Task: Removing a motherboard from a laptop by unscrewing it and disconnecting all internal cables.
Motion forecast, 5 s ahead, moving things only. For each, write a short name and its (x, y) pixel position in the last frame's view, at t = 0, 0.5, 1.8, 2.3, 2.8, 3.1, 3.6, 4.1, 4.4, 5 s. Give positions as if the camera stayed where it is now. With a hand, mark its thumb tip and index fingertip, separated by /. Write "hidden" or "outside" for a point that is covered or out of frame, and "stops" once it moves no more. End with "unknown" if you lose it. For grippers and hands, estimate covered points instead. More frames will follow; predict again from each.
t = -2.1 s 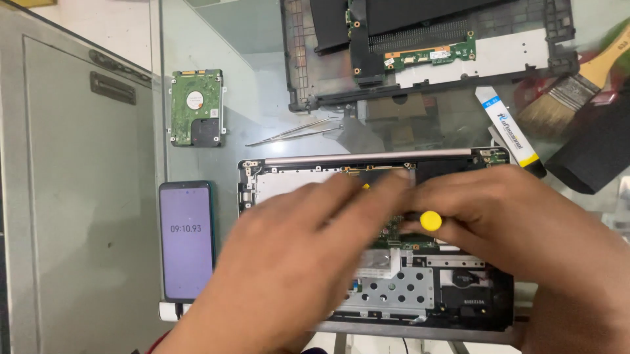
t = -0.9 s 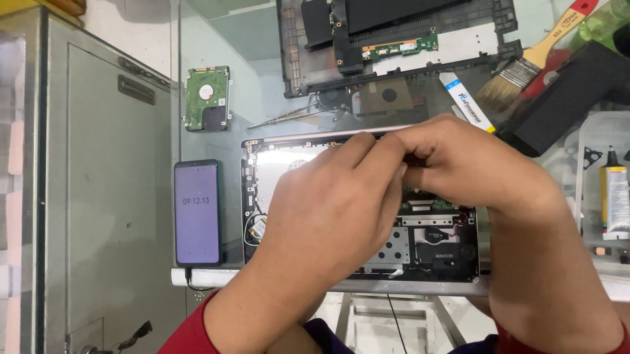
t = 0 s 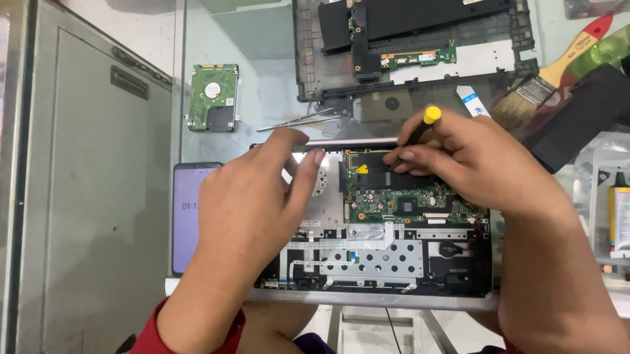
small black screwdriver with yellow cap: (420, 131) (422, 167) hidden hidden (389, 161) hidden hidden hidden hidden hidden
left hand: (314, 156)/(300, 147) (301, 164)/(298, 150) (392, 166)/(402, 160) (458, 162)/(407, 137) (379, 169)/(377, 158) (349, 182)/(358, 173) (340, 197)/(371, 171) (344, 202)/(367, 189) (389, 174)/(344, 209) (371, 173)/(356, 175)
right hand: (406, 153)/(399, 146) (413, 179)/(390, 164) (417, 170)/(429, 181) (455, 169)/(422, 178) (389, 183)/(402, 185) (375, 185)/(376, 182) (373, 191)/(377, 184) (376, 186)/(398, 195) (384, 203)/(331, 154) (372, 195)/(380, 197)

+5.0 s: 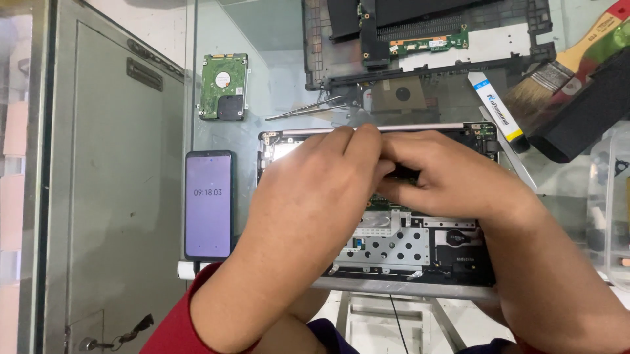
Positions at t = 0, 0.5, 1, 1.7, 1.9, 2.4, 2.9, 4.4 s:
small black screwdriver with yellow cap: hidden (409, 132) (382, 130) (394, 138) (397, 140) hidden hidden (418, 118)
left hand: (375, 161)/(359, 163) (407, 140)/(409, 130) (375, 136)/(377, 134) (351, 151)/(357, 147) (410, 140)/(358, 167) (397, 141)/(401, 127) (401, 156)/(408, 145) (340, 119)/(324, 93)
right hand: (376, 184)/(385, 186) (402, 155)/(427, 157) (375, 148)/(405, 154) (381, 153)/(375, 166) (365, 171)/(395, 161) (404, 157)/(401, 162) (408, 166)/(411, 167) (407, 147)/(413, 129)

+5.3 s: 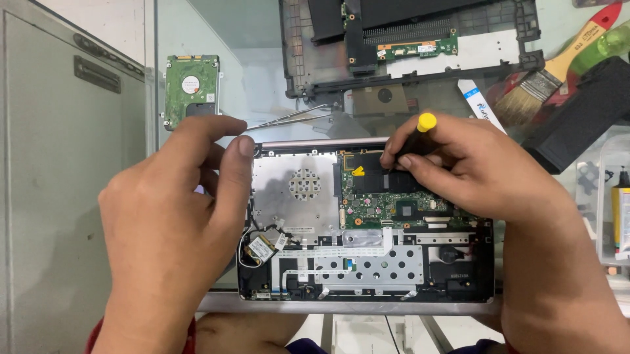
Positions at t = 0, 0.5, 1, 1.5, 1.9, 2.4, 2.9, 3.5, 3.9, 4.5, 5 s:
left hand: (235, 145)/(236, 135) (393, 177)/(423, 160) (471, 150)/(395, 168) (465, 155)/(403, 157) (387, 174)/(369, 182) (381, 174)/(369, 185) (374, 185)/(359, 200) (412, 171)/(367, 168) (356, 156)/(361, 163) (344, 156)/(363, 160) (363, 155)/(339, 210)
right hand: (407, 160)/(393, 158) (420, 176)/(434, 181) (434, 161)/(439, 184) (422, 158)/(441, 189) (378, 185)/(394, 194) (377, 185)/(386, 192) (392, 201)/(381, 210) (397, 188)/(396, 194) (373, 166)/(390, 177) (375, 165)/(385, 176) (386, 171)/(374, 171)

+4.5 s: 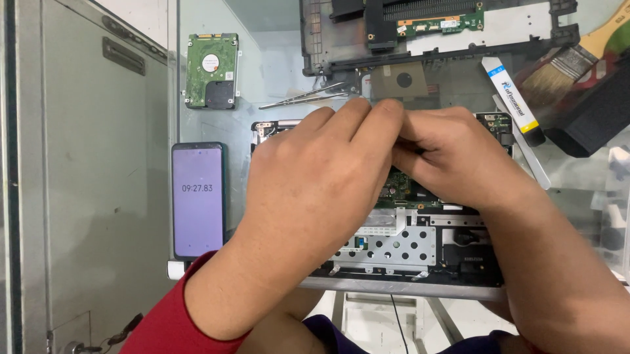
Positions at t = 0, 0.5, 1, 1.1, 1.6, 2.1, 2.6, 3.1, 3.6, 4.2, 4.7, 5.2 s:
small black screwdriver with yellow cap: hidden hidden hidden hidden (397, 127) hidden hidden hidden hidden hidden (423, 138) hidden
left hand: (353, 128)/(372, 132) (373, 129)/(347, 183) (450, 145)/(353, 156) (400, 137)/(381, 99) (415, 139)/(391, 110) (398, 152)/(418, 142) (404, 168)/(424, 137) (466, 172)/(386, 178) (509, 178)/(408, 128) (391, 141)/(414, 123) (472, 144)/(385, 163) (483, 145)/(425, 82)
right hand: (386, 144)/(396, 155) (397, 150)/(385, 149) (406, 151)/(381, 155) (415, 153)/(401, 162) (411, 138)/(392, 130) (420, 167)/(420, 160) (421, 166)/(426, 162) (444, 161)/(457, 176) (455, 162)/(411, 157) (421, 141)/(429, 150) (448, 147)/(424, 148) (452, 146)/(400, 137)

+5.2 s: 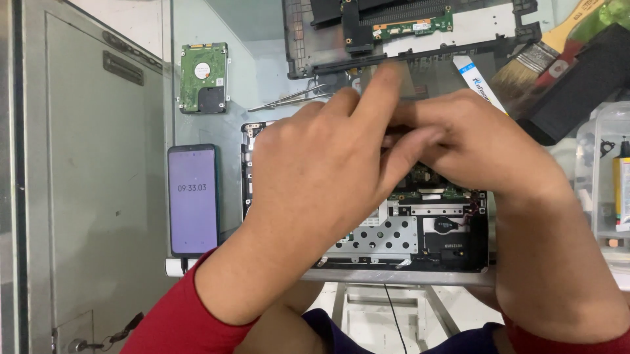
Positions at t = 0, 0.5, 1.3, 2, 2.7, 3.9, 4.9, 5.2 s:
small black screwdriver with yellow cap: hidden hidden hidden hidden (252, 227) (233, 232) (353, 104) (351, 105)
left hand: (439, 131)/(384, 76) (339, 148)/(339, 143) (336, 158)/(343, 143) (389, 159)/(339, 131) (254, 231)/(249, 230) (230, 240)/(236, 230) (347, 122)/(338, 112) (346, 123)/(338, 116)
right hand: (424, 137)/(374, 130) (357, 160)/(363, 164) (366, 162)/(355, 170) (392, 160)/(392, 171) (391, 142)/(390, 136) (383, 149)/(394, 143) (357, 139)/(363, 135) (357, 138)/(357, 134)

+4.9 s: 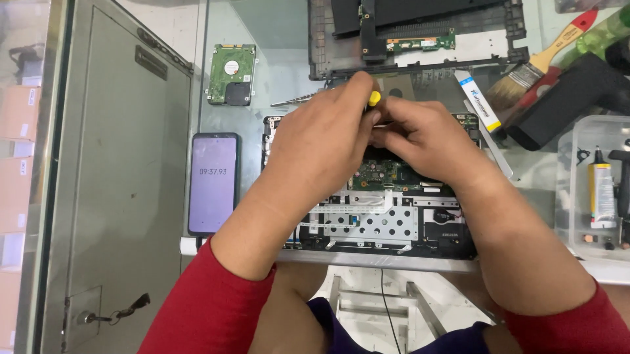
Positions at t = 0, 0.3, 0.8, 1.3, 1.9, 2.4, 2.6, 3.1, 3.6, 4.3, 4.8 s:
small black screwdriver with yellow cap: (373, 102) (371, 104) (360, 122) (364, 119) hidden hidden hidden hidden hidden hidden (413, 120)
left hand: (370, 115)/(362, 107) (369, 116)/(361, 110) (361, 124)/(344, 124) (373, 121)/(341, 112) (379, 131)/(381, 126) (377, 142)/(403, 126) (387, 143)/(396, 128) (381, 141)/(398, 122) (407, 118)/(410, 105) (395, 124)/(408, 106) (430, 121)/(398, 116)
right hand: (372, 135)/(378, 132) (372, 135)/(373, 131) (376, 144)/(369, 146) (378, 139)/(368, 149) (395, 153)/(383, 143) (400, 149)/(393, 140) (404, 152)/(398, 149) (407, 146)/(401, 151) (410, 128)/(403, 127) (403, 129)/(400, 123) (426, 144)/(411, 150)

